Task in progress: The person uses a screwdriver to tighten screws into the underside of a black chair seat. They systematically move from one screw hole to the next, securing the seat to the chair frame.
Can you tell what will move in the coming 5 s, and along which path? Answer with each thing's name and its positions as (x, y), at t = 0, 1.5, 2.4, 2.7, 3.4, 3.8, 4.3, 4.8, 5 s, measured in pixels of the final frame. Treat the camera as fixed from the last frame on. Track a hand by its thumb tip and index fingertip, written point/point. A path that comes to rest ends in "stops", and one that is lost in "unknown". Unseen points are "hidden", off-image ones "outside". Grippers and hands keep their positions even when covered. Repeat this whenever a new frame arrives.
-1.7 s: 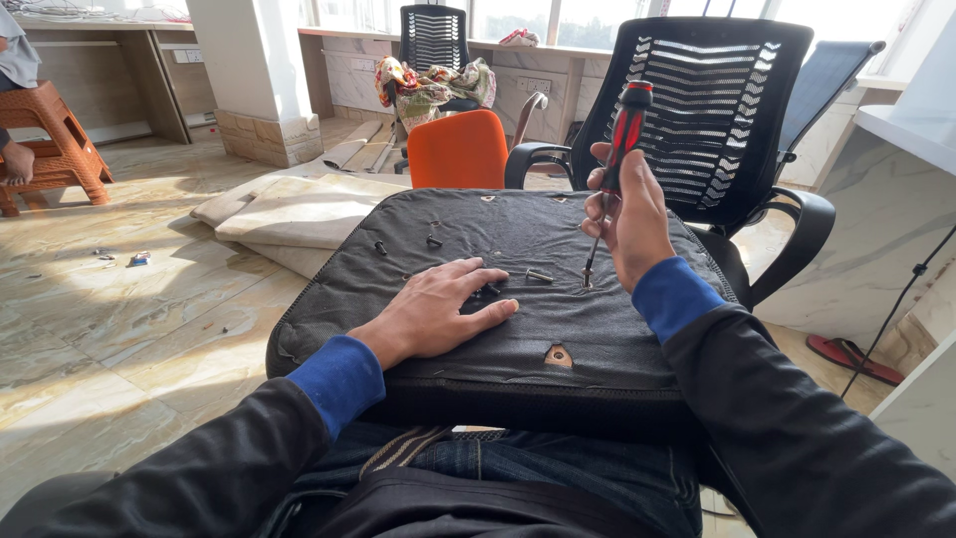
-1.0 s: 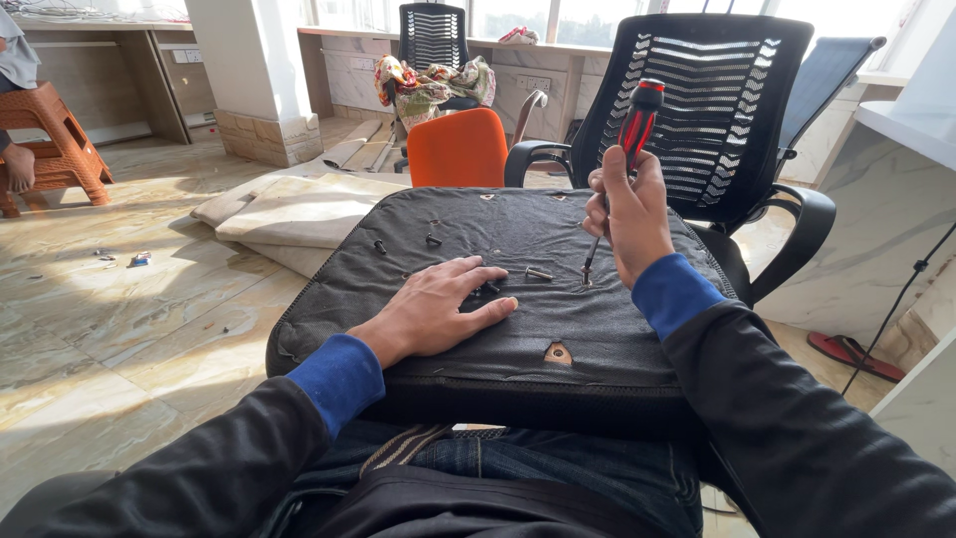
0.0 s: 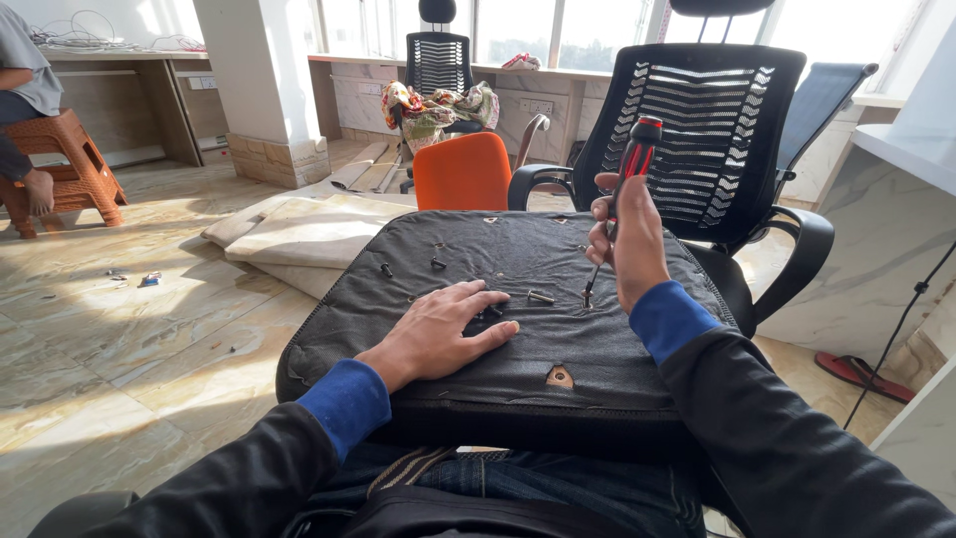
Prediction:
right hand: (635, 178)/(601, 185) (624, 184)/(597, 196) (603, 190)/(608, 192) (636, 185)/(604, 189) (621, 183)/(609, 192) (621, 184)/(611, 193) (613, 197)/(609, 190) (637, 182)/(605, 187) (636, 184)/(610, 190)

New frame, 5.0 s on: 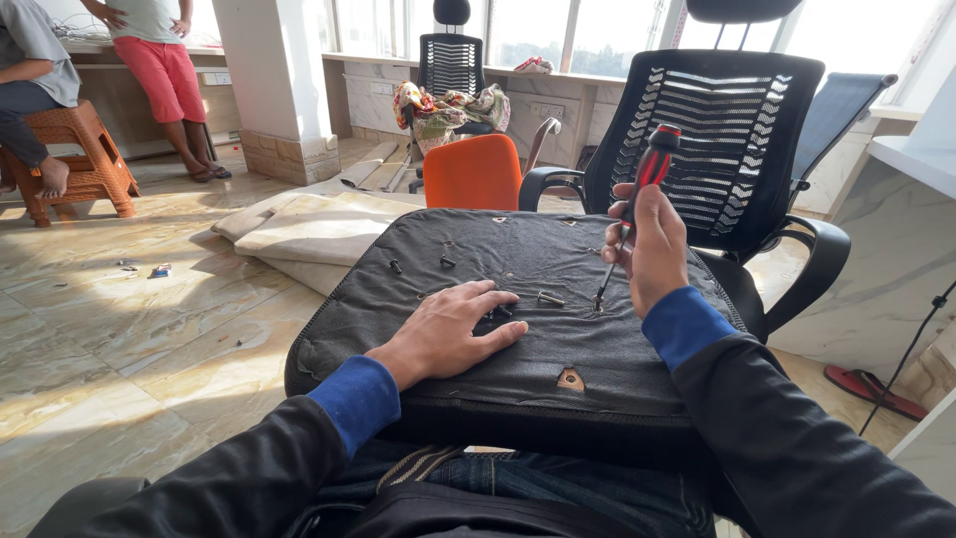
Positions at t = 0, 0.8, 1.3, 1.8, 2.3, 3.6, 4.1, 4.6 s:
right hand: (650, 187)/(623, 193) (640, 187)/(620, 187) (626, 191)/(620, 189) (633, 192)/(624, 196) stops

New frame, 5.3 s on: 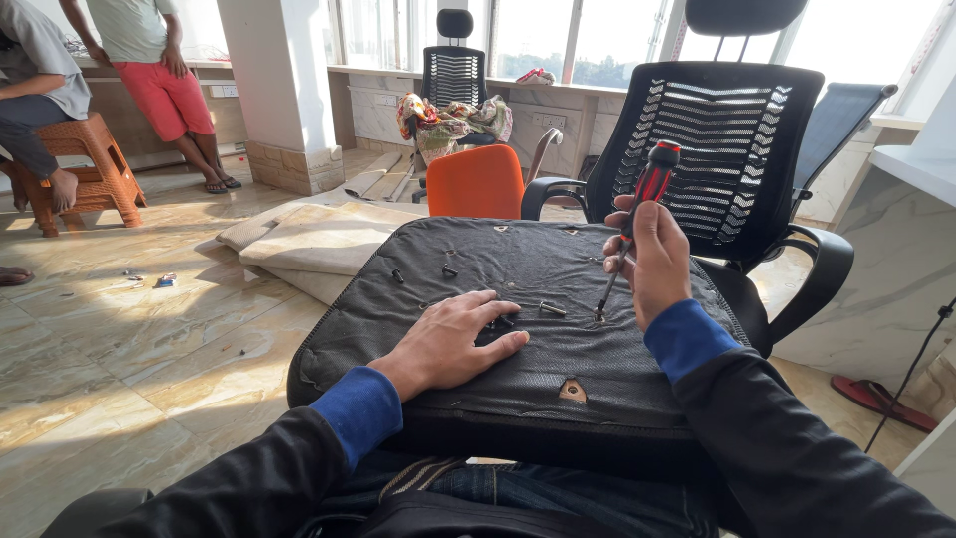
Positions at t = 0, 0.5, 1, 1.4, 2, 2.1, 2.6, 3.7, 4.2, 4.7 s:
red and black screwdriver: (639, 212) (638, 213) (637, 214) (640, 216) (634, 214) (643, 216) (646, 216) (746, 238) (784, 247) (770, 246)
black chair seat: (517, 332) (517, 332) (514, 332) (515, 333) (514, 331) (514, 330) (516, 333) (579, 353) (598, 362) (594, 360)
small dark screw: (599, 317) (599, 317) (597, 318) (597, 318) (596, 317) (596, 319) (601, 321) (683, 358) (707, 367) (701, 367)
left hand: (522, 342)/(511, 308) (521, 342)/(511, 309) (521, 342)/(510, 310) (521, 343)/(510, 310) (520, 342)/(510, 310) (520, 342)/(509, 310) (523, 342)/(514, 309) (578, 364)/(578, 330) (591, 373)/(592, 339) (586, 372)/(588, 338)
right hand: (648, 205)/(623, 206) (637, 206)/(619, 207) (631, 208)/(625, 210) (645, 208)/(621, 211) (627, 208)/(621, 210) (645, 206)/(621, 207) (653, 205)/(621, 210) (741, 222)/(727, 228) (800, 224)/(754, 238) (789, 224)/(741, 234)

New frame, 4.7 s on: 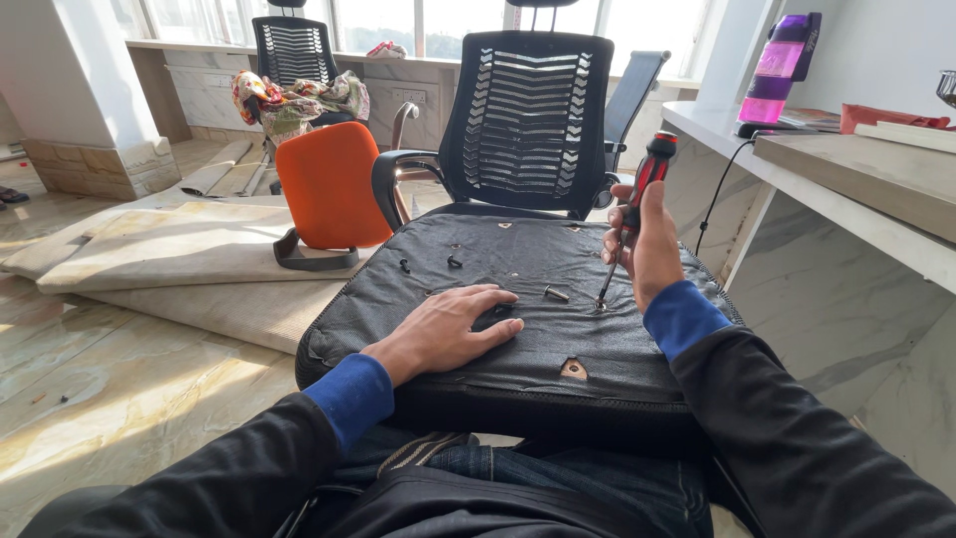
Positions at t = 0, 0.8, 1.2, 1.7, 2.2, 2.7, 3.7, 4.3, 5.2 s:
right hand: (650, 185)/(616, 196) (645, 190)/(620, 200) (638, 191)/(621, 200) (648, 193)/(621, 198) (650, 194)/(619, 203) (641, 196)/(617, 200) (633, 202)/(629, 203) (646, 195)/(623, 202) (664, 195)/(629, 202)

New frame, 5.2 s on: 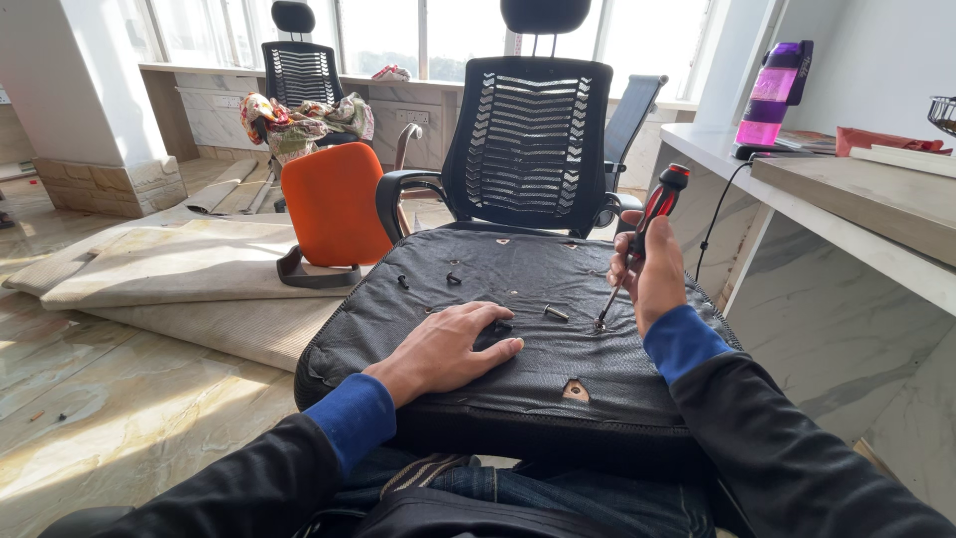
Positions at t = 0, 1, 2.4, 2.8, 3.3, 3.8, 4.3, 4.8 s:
right hand: (662, 216)/(628, 222) (646, 221)/(621, 226) (636, 222)/(624, 231) (642, 222)/(622, 225) (636, 221)/(624, 226) (633, 219)/(629, 229) (649, 217)/(627, 227) (649, 219)/(620, 223)

